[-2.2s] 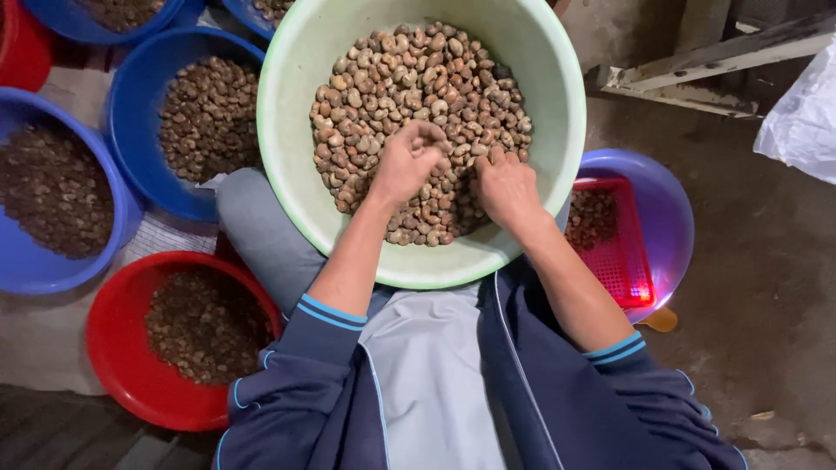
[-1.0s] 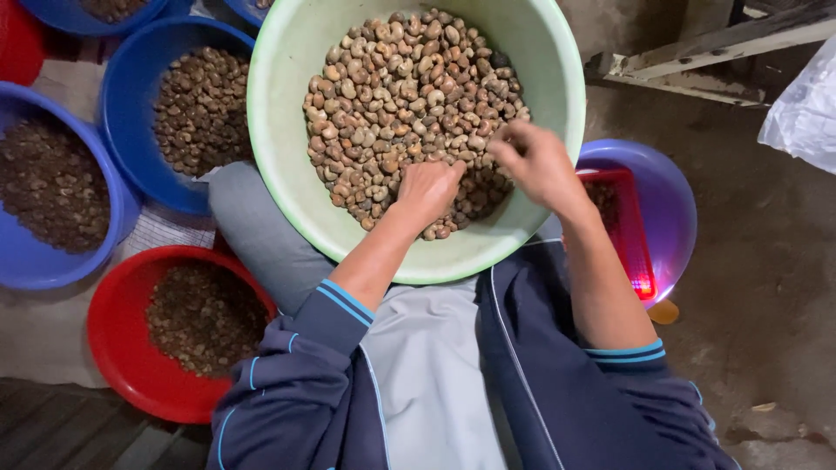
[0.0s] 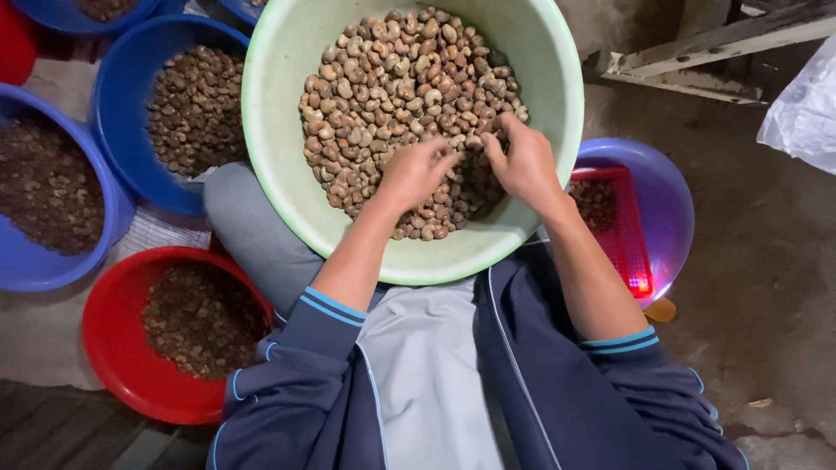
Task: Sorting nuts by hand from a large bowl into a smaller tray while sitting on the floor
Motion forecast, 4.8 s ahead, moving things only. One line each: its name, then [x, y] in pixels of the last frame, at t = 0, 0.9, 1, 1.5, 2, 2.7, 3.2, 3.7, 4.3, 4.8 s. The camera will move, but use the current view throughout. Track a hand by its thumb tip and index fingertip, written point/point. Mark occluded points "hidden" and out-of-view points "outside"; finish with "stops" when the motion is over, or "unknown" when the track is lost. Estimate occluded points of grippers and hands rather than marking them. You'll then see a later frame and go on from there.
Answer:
left hand: [451, 158]/[448, 155] [413, 109]/[421, 121] [411, 106]/[418, 118] [403, 131]/[411, 136] [412, 147]/[414, 141] [414, 178]/[418, 168] [420, 201]/[415, 179] [412, 142]/[428, 139] [381, 97]/[387, 124] [405, 156]/[401, 138]
right hand: [487, 139]/[490, 133] [467, 183]/[472, 183] [456, 180]/[470, 181] [444, 172]/[439, 162] [469, 120]/[471, 124] [470, 104]/[473, 119] [447, 125]/[459, 115] [478, 84]/[467, 90] [478, 77]/[472, 83] [448, 109]/[444, 105]

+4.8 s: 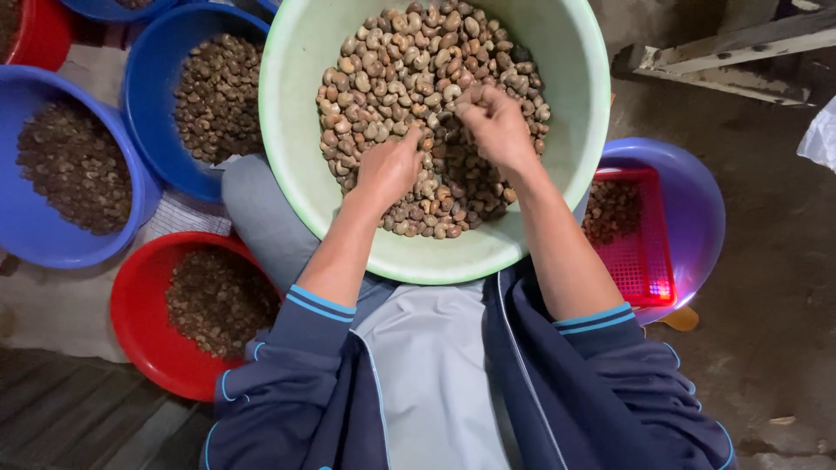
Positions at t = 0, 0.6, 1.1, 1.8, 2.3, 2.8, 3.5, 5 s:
handful of brown nuts: hidden hidden hidden [489, 116] [518, 118] hidden hidden hidden
left hand: [417, 157]/[414, 138] [426, 128]/[424, 112] [421, 101]/[419, 105] [381, 77]/[390, 91] [427, 124]/[428, 109] [428, 125]/[426, 120] [416, 97]/[423, 105] [405, 98]/[414, 103]
right hand: [462, 110]/[458, 106] [463, 114]/[460, 113] [456, 121]/[456, 117] [487, 73]/[473, 81] [535, 71]/[512, 85] [508, 93]/[503, 91] [469, 103]/[480, 98] [486, 75]/[487, 80]

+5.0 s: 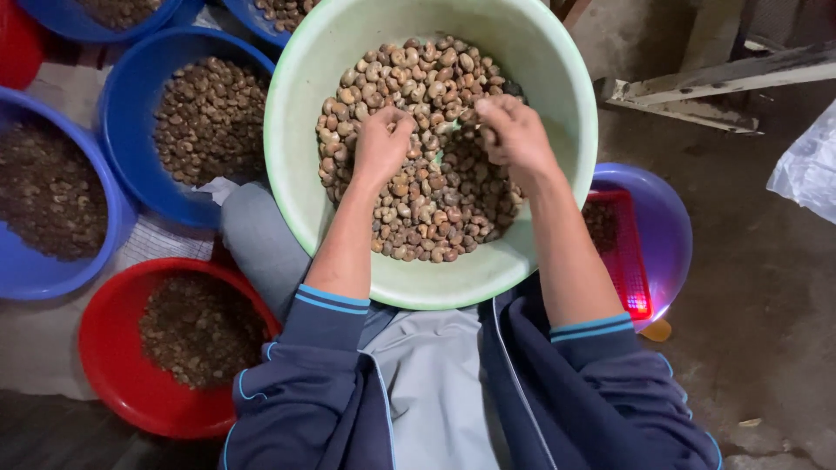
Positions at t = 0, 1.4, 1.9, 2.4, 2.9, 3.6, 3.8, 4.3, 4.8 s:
handful of brown nuts: hidden hidden [521, 129] [534, 126] [504, 129] [468, 132] [458, 133] [417, 175] [471, 177]
left hand: [405, 123]/[413, 127] [414, 133]/[421, 132] [440, 104]/[445, 106] [442, 114]/[446, 104] [405, 98]/[410, 109] [367, 87]/[378, 100] [372, 87]/[380, 99] [410, 130]/[431, 144] [395, 125]/[411, 128]
right hand: [484, 104]/[484, 108] [466, 112]/[468, 103] [526, 95]/[515, 90] [550, 84]/[531, 101] [491, 99]/[483, 90] [457, 93]/[464, 89] [453, 102]/[449, 111] [410, 149]/[409, 168] [474, 128]/[462, 148]

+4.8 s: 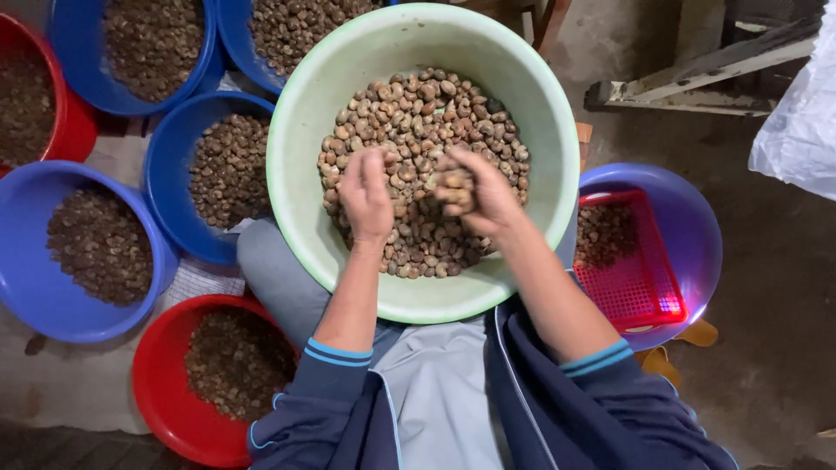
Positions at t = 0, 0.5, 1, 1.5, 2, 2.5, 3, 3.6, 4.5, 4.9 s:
handful of brown nuts: [456, 191] [629, 226] hidden hidden hidden hidden hidden hidden hidden hidden
left hand: [374, 152]/[391, 153] [477, 198]/[482, 173] [468, 195]/[469, 172] [428, 168]/[431, 160] [454, 180]/[450, 183] [463, 182]/[467, 174] [445, 164]/[444, 151] [379, 180]/[383, 191] [405, 239]/[393, 238] [402, 232]/[390, 239]
right hand: [451, 144]/[445, 164] [655, 196]/[634, 202] [637, 224]/[652, 229] [510, 185]/[520, 179] [505, 178]/[506, 173] [505, 158]/[499, 147] [482, 187]/[485, 180] [453, 180]/[460, 176] [437, 243]/[450, 229] [453, 216]/[464, 215]

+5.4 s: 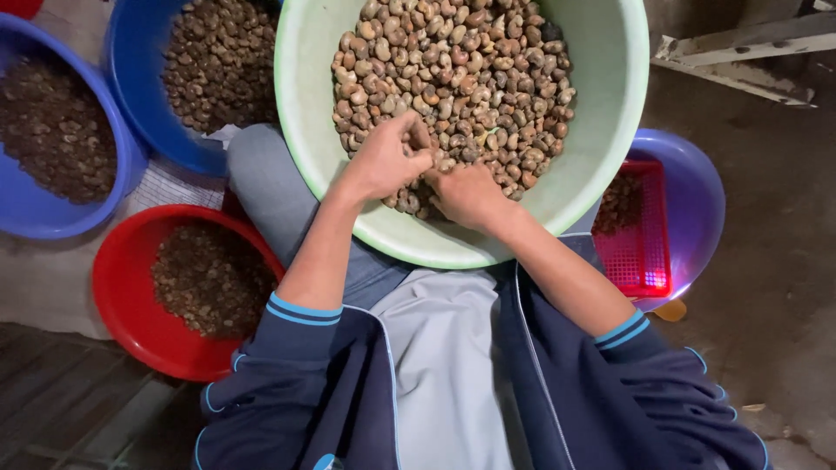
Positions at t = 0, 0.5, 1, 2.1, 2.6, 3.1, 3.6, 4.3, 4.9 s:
handful of brown nuts: hidden [521, 149] [541, 151] [502, 195] [548, 151] hidden hidden [448, 148] [523, 138]
left hand: [425, 152]/[426, 148] [443, 164]/[429, 181] [461, 187]/[471, 183] [432, 111]/[455, 113] [446, 145]/[447, 141] [464, 168]/[467, 161] [457, 118]/[457, 130] [448, 106]/[457, 108] [439, 117]/[435, 78]
right hand: [436, 202]/[444, 190] [526, 115]/[507, 129] [535, 119]/[524, 128] [492, 180]/[483, 192] [553, 96]/[549, 138] [498, 131]/[504, 112] [490, 131]/[495, 125] [455, 99]/[428, 112] [547, 100]/[523, 107]

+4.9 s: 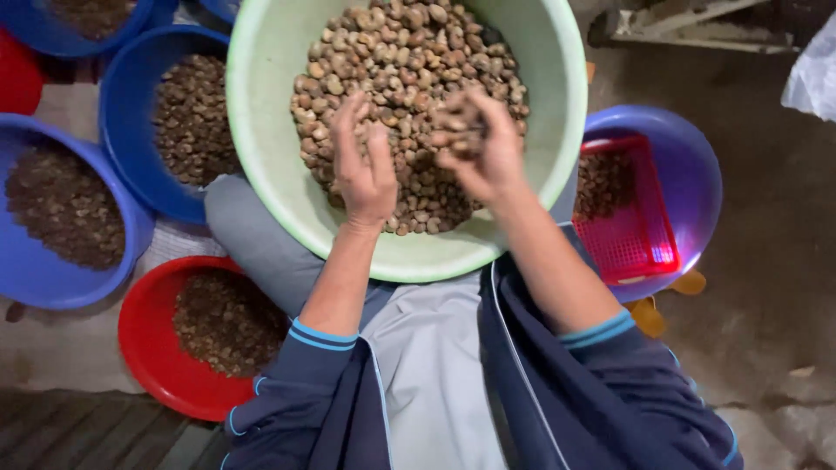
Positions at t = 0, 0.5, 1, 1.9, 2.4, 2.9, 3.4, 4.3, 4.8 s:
handful of brown nuts: [461, 132] [617, 169] hidden hidden hidden hidden hidden hidden hidden
left hand: [376, 130]/[361, 94] [353, 114]/[332, 80] [379, 113]/[348, 75] [386, 115]/[394, 88] [296, 104]/[285, 71] [285, 96]/[282, 75] [292, 103]/[296, 86] [320, 130]/[320, 132] [339, 155]/[329, 135]
right hand: [474, 91]/[455, 103] [645, 145]/[623, 145] [616, 166]/[645, 166] [298, 411]/[230, 414] [427, 162]/[421, 149] [364, 128]/[368, 124] [345, 137]/[347, 118] [378, 125]/[380, 122] [457, 55]/[437, 47]

